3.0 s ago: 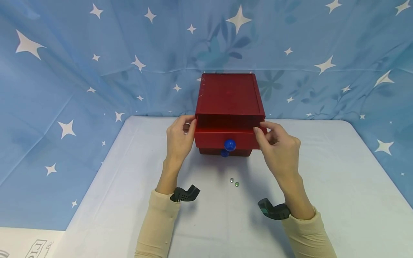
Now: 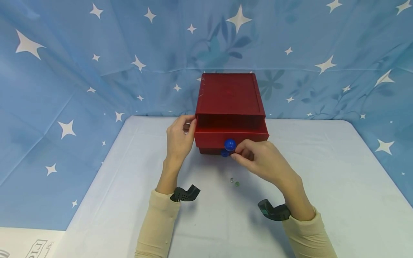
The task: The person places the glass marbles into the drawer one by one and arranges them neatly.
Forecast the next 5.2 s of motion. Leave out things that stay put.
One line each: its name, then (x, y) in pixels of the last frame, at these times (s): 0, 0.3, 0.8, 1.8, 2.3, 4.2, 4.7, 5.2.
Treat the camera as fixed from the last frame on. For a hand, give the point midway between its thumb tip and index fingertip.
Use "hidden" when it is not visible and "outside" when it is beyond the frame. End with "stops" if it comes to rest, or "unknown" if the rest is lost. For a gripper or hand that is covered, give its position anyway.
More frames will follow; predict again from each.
right hand: (239, 158) (239, 161) (238, 163) (236, 167) (236, 172) (234, 182) stops

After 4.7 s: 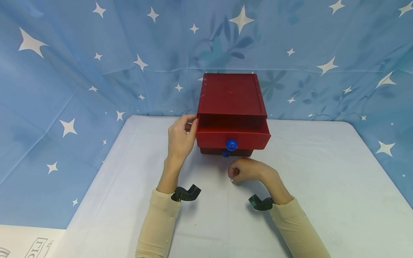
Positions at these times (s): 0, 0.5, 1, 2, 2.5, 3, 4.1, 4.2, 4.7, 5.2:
clear glass marble: (232, 180) (232, 180) (230, 178) (228, 176) (228, 176) (227, 177) (228, 170) (229, 169) (233, 160) (244, 142)
right hand: (236, 182) (236, 182) (236, 179) (232, 180) (232, 180) (232, 179) (233, 175) (233, 174) (237, 165) (247, 146)

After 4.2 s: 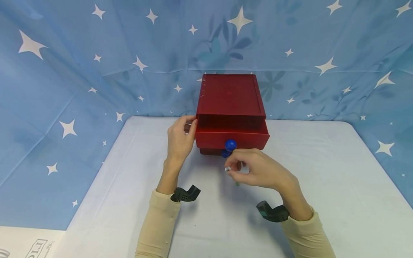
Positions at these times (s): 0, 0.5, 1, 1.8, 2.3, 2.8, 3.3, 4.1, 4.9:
clear glass marble: (227, 169) (231, 161) (242, 142) (254, 128) hidden hidden hidden hidden hidden
right hand: (232, 174) (236, 166) (246, 146) (258, 130) (259, 128) (259, 129) (255, 137) (249, 154) (245, 170)

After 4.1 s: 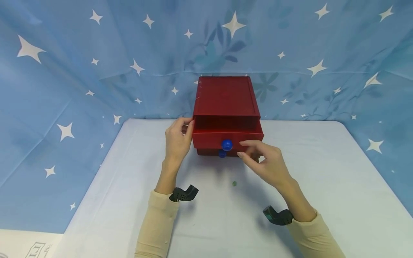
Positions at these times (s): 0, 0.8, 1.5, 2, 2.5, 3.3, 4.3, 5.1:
green glass marble: (234, 183) (234, 183) (234, 183) (234, 183) (234, 183) (235, 184) (228, 184) (231, 171)
right hand: (244, 153) (241, 169) (238, 180) (238, 184) (238, 187) (239, 187) (233, 188) (237, 177)

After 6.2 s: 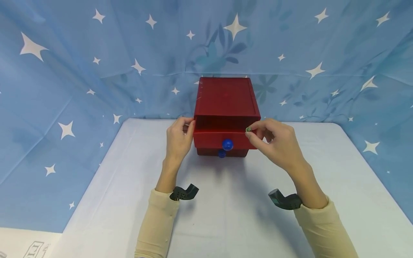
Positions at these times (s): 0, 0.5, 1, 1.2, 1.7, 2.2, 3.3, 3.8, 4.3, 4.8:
red drawer with blue knob: (228, 138) (228, 138) (228, 138) (228, 138) (228, 138) (228, 139) (228, 135) (227, 131) (227, 128) (227, 127)
left hand: (197, 121) (196, 121) (197, 121) (197, 121) (194, 120) (198, 125) (200, 130) (200, 126) stops
right hand: (254, 134) (255, 128) (255, 128) (256, 129) (261, 134) (265, 137) (264, 133) (263, 128) (261, 128) (259, 127)

